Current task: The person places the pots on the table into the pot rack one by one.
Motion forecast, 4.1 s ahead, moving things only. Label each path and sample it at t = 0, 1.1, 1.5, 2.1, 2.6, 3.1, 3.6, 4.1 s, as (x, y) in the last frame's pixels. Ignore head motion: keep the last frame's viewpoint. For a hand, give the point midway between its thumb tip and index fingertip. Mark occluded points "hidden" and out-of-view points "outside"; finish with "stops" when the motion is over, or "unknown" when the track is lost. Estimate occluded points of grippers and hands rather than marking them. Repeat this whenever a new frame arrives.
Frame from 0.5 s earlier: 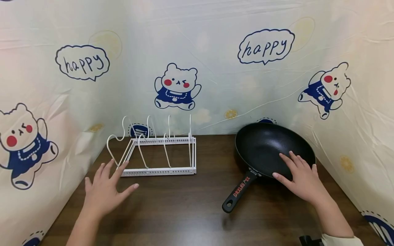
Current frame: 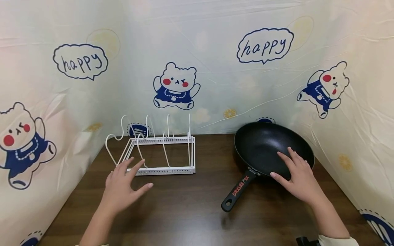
black wok with handle: (272, 151) (272, 151) (272, 151) (272, 151) (272, 152) (273, 152) (271, 146) (265, 137)
left hand: (142, 173) (178, 177) (192, 185) (220, 193) (234, 194) (233, 200) (233, 205) (234, 210)
right hand: (270, 164) (259, 172) (251, 181) (242, 178) (241, 175) (240, 178) stops

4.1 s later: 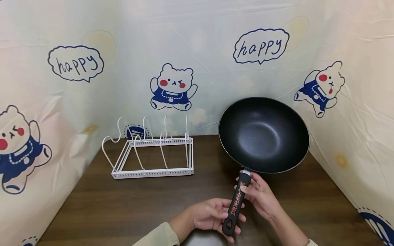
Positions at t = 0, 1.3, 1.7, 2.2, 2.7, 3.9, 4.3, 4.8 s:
black wok with handle: (263, 137) (242, 137) (240, 132) (236, 131) (233, 134) (237, 118) (234, 106) (216, 102)
left hand: (232, 211) (227, 217) (230, 219) (224, 219) (216, 220) (208, 202) (202, 196) (192, 194)
right hand: (236, 180) (226, 185) (224, 187) (220, 187) (214, 188) (207, 172) (201, 164) (189, 164)

